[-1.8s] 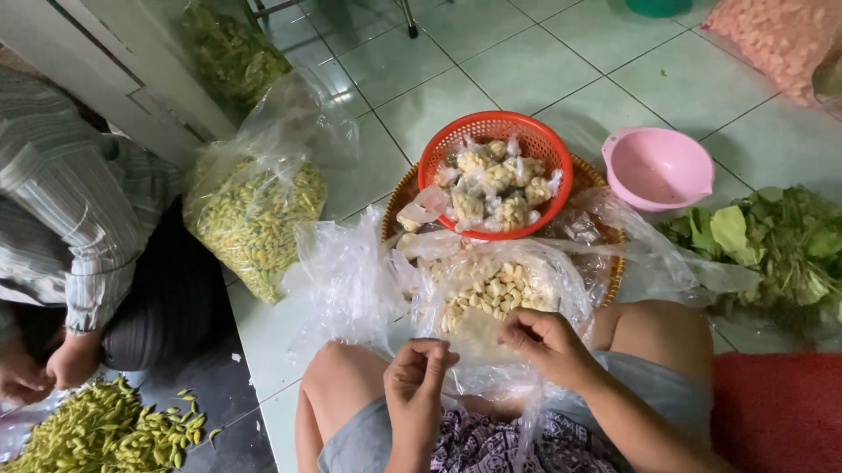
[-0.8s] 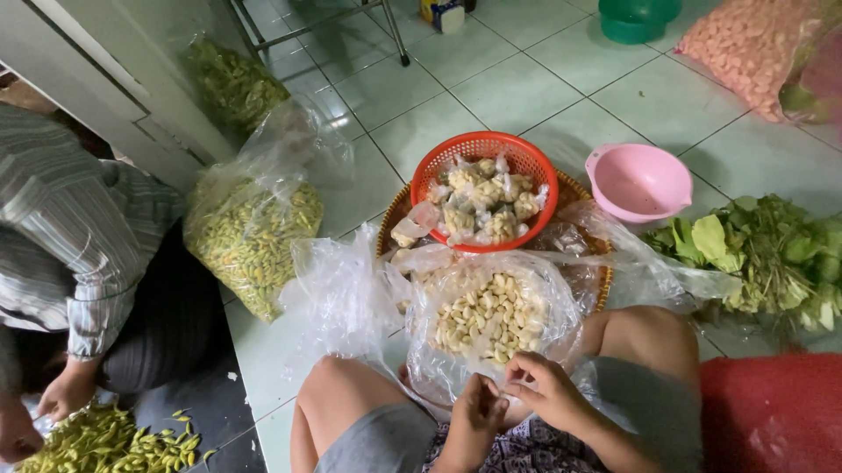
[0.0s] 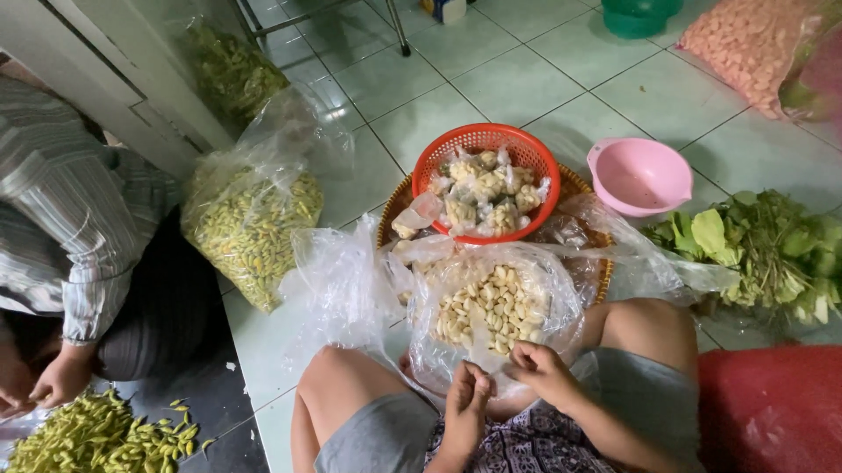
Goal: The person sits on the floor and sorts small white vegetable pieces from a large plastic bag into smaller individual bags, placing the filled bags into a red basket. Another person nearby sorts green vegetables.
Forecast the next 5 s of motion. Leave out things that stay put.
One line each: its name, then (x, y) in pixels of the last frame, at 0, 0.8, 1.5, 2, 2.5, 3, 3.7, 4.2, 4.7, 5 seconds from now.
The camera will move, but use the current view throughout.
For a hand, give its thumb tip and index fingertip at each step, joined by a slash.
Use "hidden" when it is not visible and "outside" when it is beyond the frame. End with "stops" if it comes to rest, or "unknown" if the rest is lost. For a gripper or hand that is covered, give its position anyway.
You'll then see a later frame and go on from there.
small clear plastic bag for garlic: (492, 364) (481, 365) (477, 358) (488, 362) (478, 370) (493, 354) (461, 335) (458, 331) (465, 330) (467, 328)
left hand: (483, 375)/(485, 383) (476, 379)/(479, 376) (483, 372)/(477, 375) (491, 382)/(484, 374) (466, 367)/(459, 363) (506, 384)/(494, 373) (461, 355)/(462, 337) (456, 342)/(462, 335) (468, 344)/(473, 340) (466, 347)/(474, 335)
right hand: (502, 369)/(527, 371) (505, 378)/(498, 376) (497, 365)/(498, 358) (504, 359)/(499, 348) (490, 362)/(480, 361) (509, 361)/(499, 350) (481, 308)/(468, 300) (491, 344)/(481, 334) (485, 331)/(472, 313) (481, 322)/(465, 311)

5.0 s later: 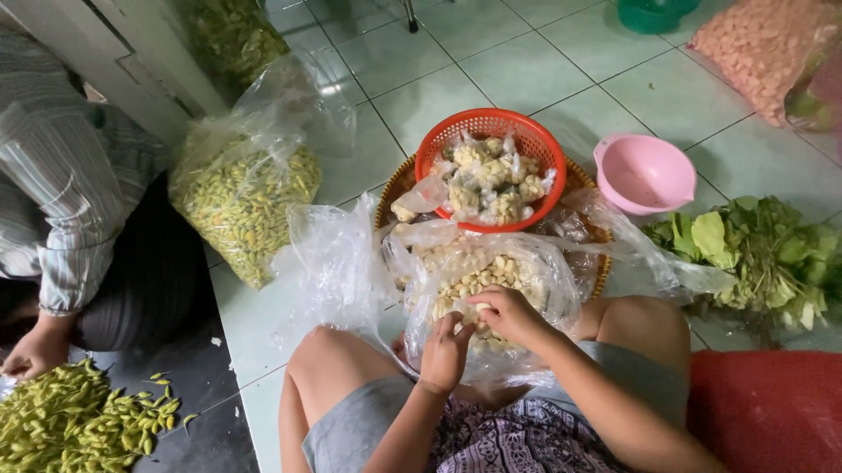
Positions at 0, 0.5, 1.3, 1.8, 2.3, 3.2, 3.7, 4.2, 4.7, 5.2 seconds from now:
small clear plastic bag for garlic: (464, 318) (464, 320) (453, 301) (458, 305) (461, 305) (448, 303) (451, 300) (458, 306) (455, 314) (463, 306)
left hand: (462, 336)/(471, 325) (461, 335)/(475, 325) (451, 320)/(458, 315) (454, 322)/(460, 320) (458, 323)/(463, 319) (442, 320)/(446, 315) (446, 319)/(450, 315) (455, 323)/(460, 321) (458, 326)/(461, 315) (454, 313)/(457, 313)
right hand: (483, 313)/(466, 300) (479, 304)/(477, 287) (483, 344)/(477, 317) (491, 345)/(487, 333) (484, 301)/(479, 285) (470, 336)/(476, 318) (492, 357)/(473, 333) (486, 299)/(486, 287) (467, 307)/(445, 304) (478, 330)/(469, 317)

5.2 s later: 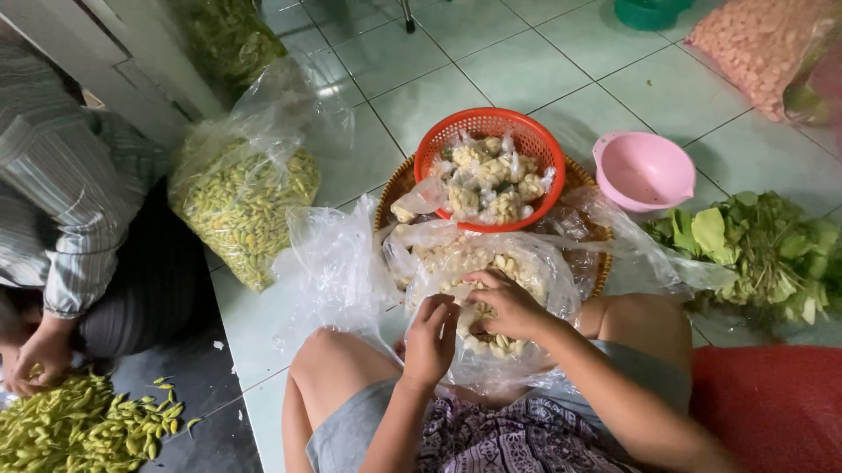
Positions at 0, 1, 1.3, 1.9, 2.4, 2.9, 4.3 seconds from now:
small clear plastic bag for garlic: (463, 305) (510, 390) (504, 410) (479, 372) (454, 337) (486, 354) (497, 369)
left hand: (454, 312)/(457, 311) (514, 394)/(484, 412) (487, 425)/(476, 440) (491, 393)/(471, 362) (448, 366)/(453, 359) (489, 376)/(488, 369) (486, 357)/(480, 353)
right hand: (479, 328)/(469, 316) (546, 343)/(548, 311) (584, 374)/(587, 380) (502, 396)/(524, 399) (496, 403)/(504, 400) (509, 366)/(514, 370) (494, 362)/(476, 342)

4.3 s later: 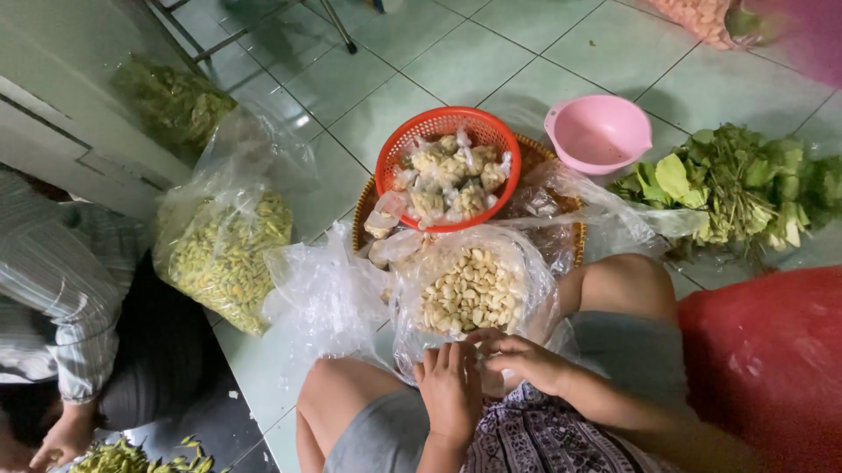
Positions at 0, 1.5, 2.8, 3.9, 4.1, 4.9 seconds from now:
small clear plastic bag for garlic: (484, 368) (426, 200) stops
small clear bag filled with garlic: hidden (384, 286) (495, 364) (509, 393) (489, 371) (476, 393)
left hand: (474, 358)/(469, 354) (366, 278)/(366, 282) (523, 394)/(493, 368) (492, 380)/(485, 380) (494, 392)/(490, 391) (480, 389)/(489, 379)
right hand: (483, 361)/(463, 345) (436, 228)/(437, 191) (505, 370)/(523, 374) (495, 365)/(499, 369) (492, 377)/(492, 372) (488, 391)/(488, 385)

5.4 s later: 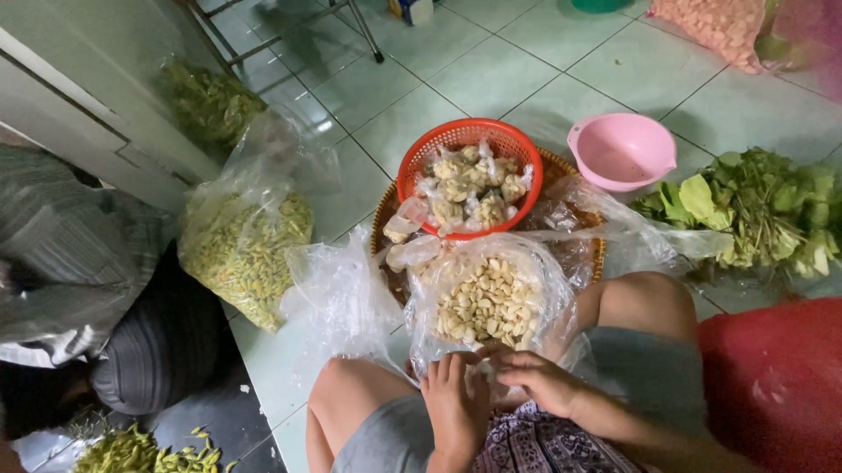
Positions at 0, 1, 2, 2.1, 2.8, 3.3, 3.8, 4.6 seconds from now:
small clear bag filled with garlic: (492, 381) (492, 373) (470, 178) stops
small clear plastic bag: hidden hidden hidden (349, 316) (466, 358) (478, 354) (482, 356) (495, 356)
left hand: (480, 374)/(476, 365) (481, 368)/(484, 373) (349, 326)/(352, 324) (351, 322)/(355, 324) (474, 370)/(471, 354) (479, 366)/(469, 368) (483, 364)/(475, 375) (497, 370)/(489, 373)
right hand: (496, 376)/(477, 360) (491, 360)/(489, 352) (485, 227)/(484, 223) (487, 261)/(484, 259) (486, 350)/(478, 345) (485, 356)/(494, 355) (488, 352)/(492, 338) (500, 340)/(500, 338)

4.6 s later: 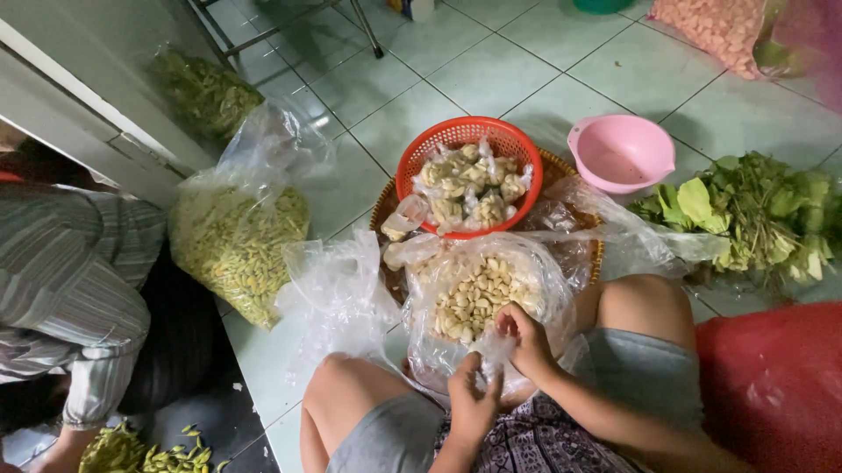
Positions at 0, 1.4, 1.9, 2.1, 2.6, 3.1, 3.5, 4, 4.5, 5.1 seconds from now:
small clear plastic bag: (492, 351) (464, 336) (460, 329) (462, 330) (466, 334) (471, 333) (469, 330) (462, 325) stops
handful of peeled garlic cloves: hidden hidden (487, 303) (491, 298) (471, 328) (481, 319) (496, 308) hidden hidden hidden
left hand: (494, 365)/(486, 368) (466, 363)/(472, 347) (466, 355)/(468, 341) (458, 358)/(470, 343) (475, 349)/(476, 344) (475, 356)/(476, 349) (465, 355)/(467, 354) (460, 346)/(463, 344) (462, 339)/(460, 332) (466, 342)/(467, 334)
right hand: (497, 335)/(497, 333) (468, 286)/(466, 259) (495, 305)/(478, 301) (487, 302)/(479, 296) (480, 339)/(459, 331) (472, 330)/(467, 315) (497, 317)/(484, 312) (496, 314)/(474, 295) (480, 311)/(487, 324) (467, 322)/(463, 321)

